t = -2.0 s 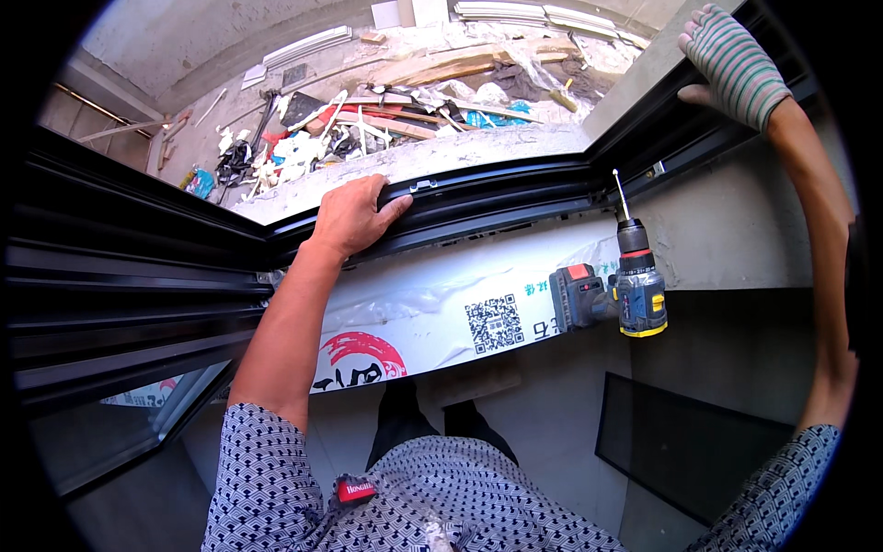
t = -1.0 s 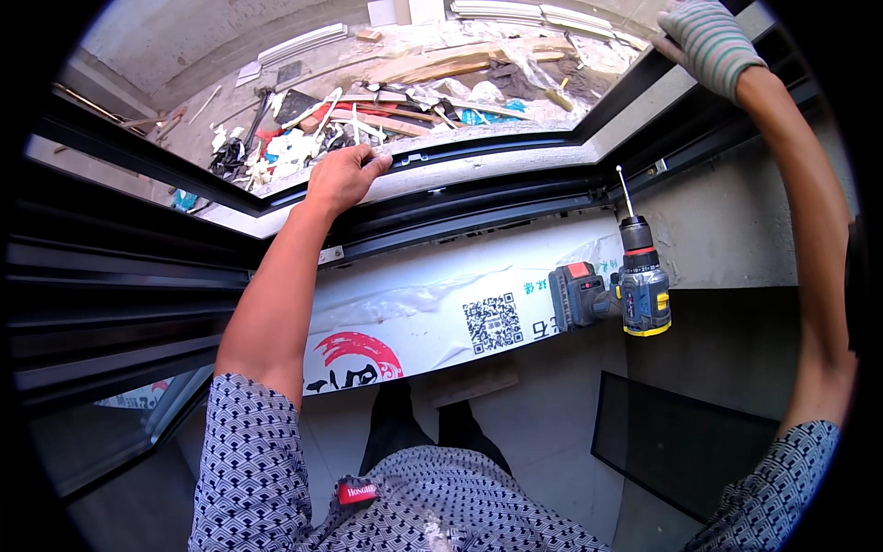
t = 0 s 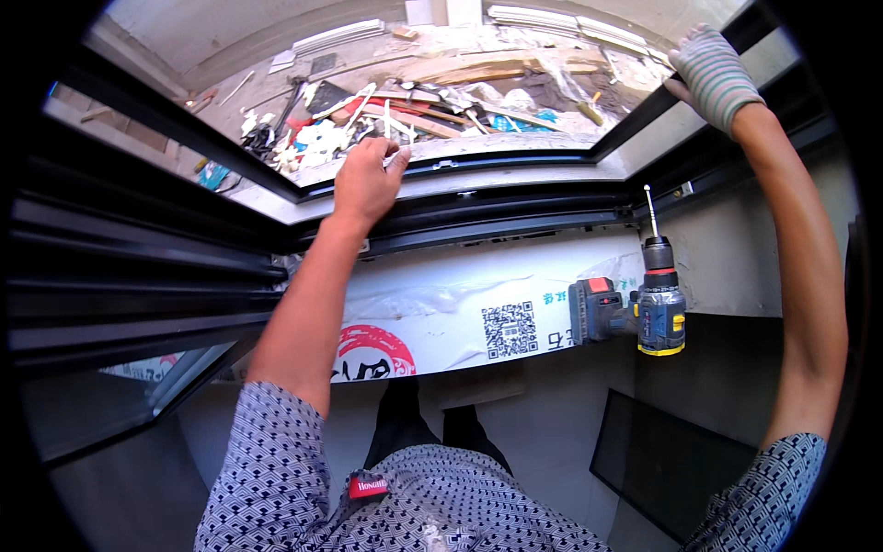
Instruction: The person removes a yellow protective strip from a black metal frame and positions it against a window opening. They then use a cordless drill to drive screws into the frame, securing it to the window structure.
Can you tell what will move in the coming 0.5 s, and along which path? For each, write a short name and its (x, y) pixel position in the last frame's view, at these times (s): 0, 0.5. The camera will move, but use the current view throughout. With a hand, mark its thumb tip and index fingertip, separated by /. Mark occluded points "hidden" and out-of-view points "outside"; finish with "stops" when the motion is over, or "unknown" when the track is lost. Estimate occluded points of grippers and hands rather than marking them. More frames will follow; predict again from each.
left hand: (406, 157)/(393, 155) (372, 468)/(366, 469)

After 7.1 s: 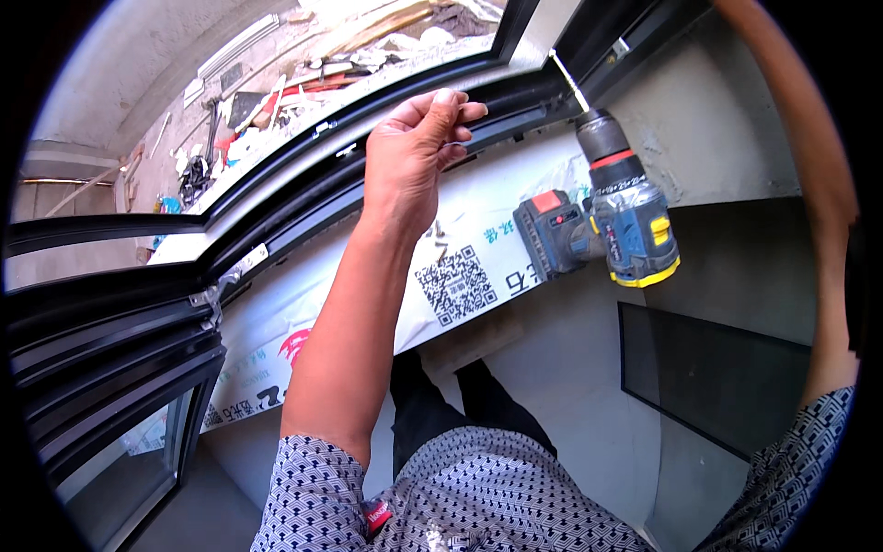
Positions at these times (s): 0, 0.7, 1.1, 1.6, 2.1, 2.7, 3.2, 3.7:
black metal frame: (342, 120) (346, 112) (344, 112) (346, 110) (357, 101) (369, 99) (355, 99) (368, 106)
left hand: (451, 95)/(464, 99) (537, 34)/(549, 44) (539, 32)/(551, 41) (553, 43)/(559, 59) (352, 103)/(344, 105) (364, 120)/(353, 106) (352, 118)/(337, 106) (365, 121)/(359, 106)

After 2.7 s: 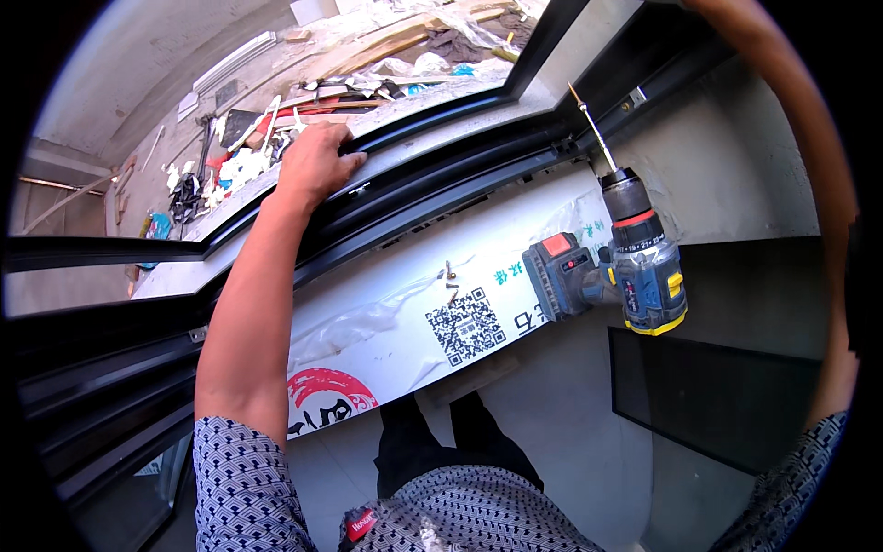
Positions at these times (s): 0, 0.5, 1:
right hand: (680, 21)/(707, 16) (666, 15)/(698, 12) (659, 14)/(693, 11)

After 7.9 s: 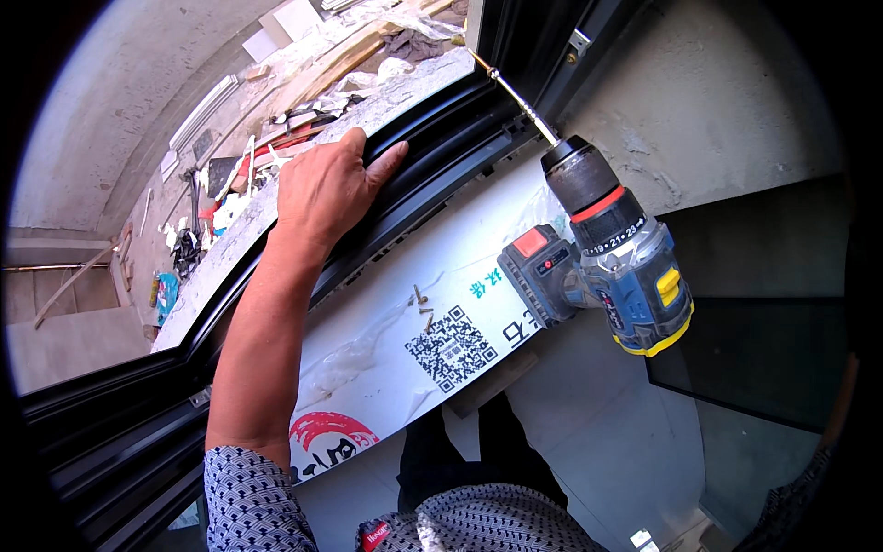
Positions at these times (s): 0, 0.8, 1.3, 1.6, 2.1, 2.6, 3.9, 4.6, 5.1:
blue and yellow cordless drill: (617, 276) (617, 276) (617, 276) (599, 271) (624, 261) (569, 261) (542, 251) stops
brass screw: (481, 62) (481, 62) (481, 62) (465, 63) (504, 52) (494, 117) (473, 123) stops

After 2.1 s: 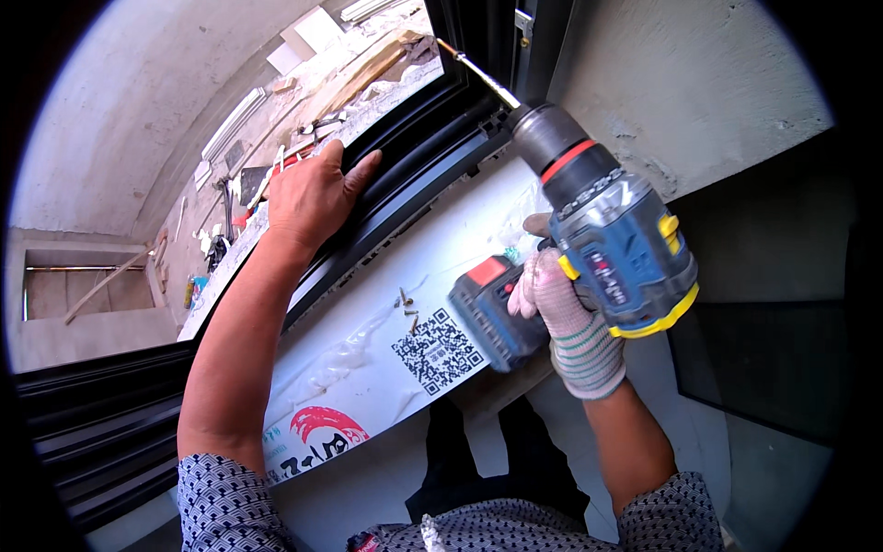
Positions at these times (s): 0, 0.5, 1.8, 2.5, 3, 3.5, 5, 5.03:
blue and yellow cordless drill: (596, 255) (539, 259) (515, 250) stops
brass screw: (448, 48) (457, 115) (443, 124) stops
right hand: (522, 274)/(529, 230) (519, 241)/(496, 236) (495, 233)/(476, 230) (494, 233)/(476, 233) (496, 232)/(476, 231) (496, 232)/(478, 232) (491, 233)/(476, 239) (490, 234)/(476, 240)

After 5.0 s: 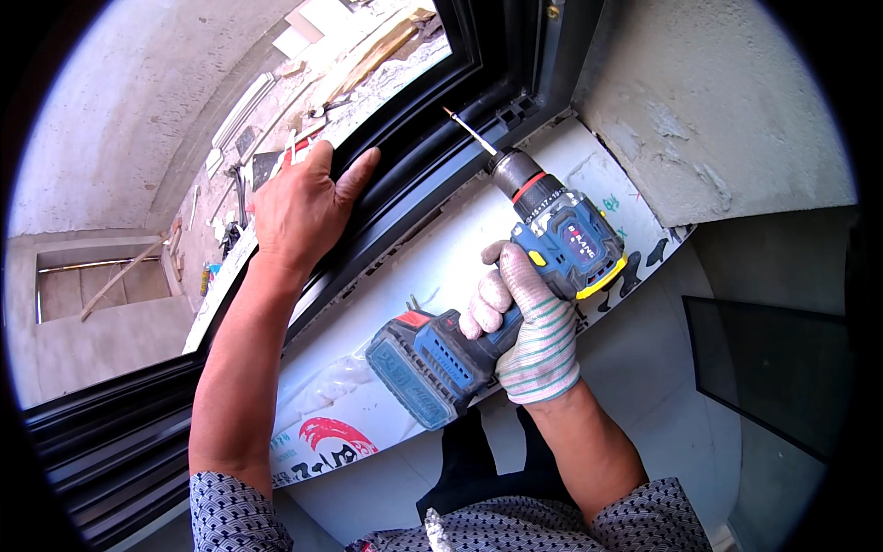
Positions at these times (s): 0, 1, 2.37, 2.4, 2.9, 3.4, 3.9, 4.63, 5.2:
blue and yellow cordless drill: (541, 268) (543, 267) (537, 269) (537, 268) (537, 266) (535, 266) (533, 264) (527, 253) (527, 250)
right hand: (509, 252)/(493, 255) (505, 251)/(499, 265) (491, 254)/(488, 269) (491, 253)/(489, 268) (492, 252)/(489, 266) (493, 252)/(489, 268) (490, 249)/(488, 264) (487, 237)/(486, 253) (487, 236)/(487, 252)

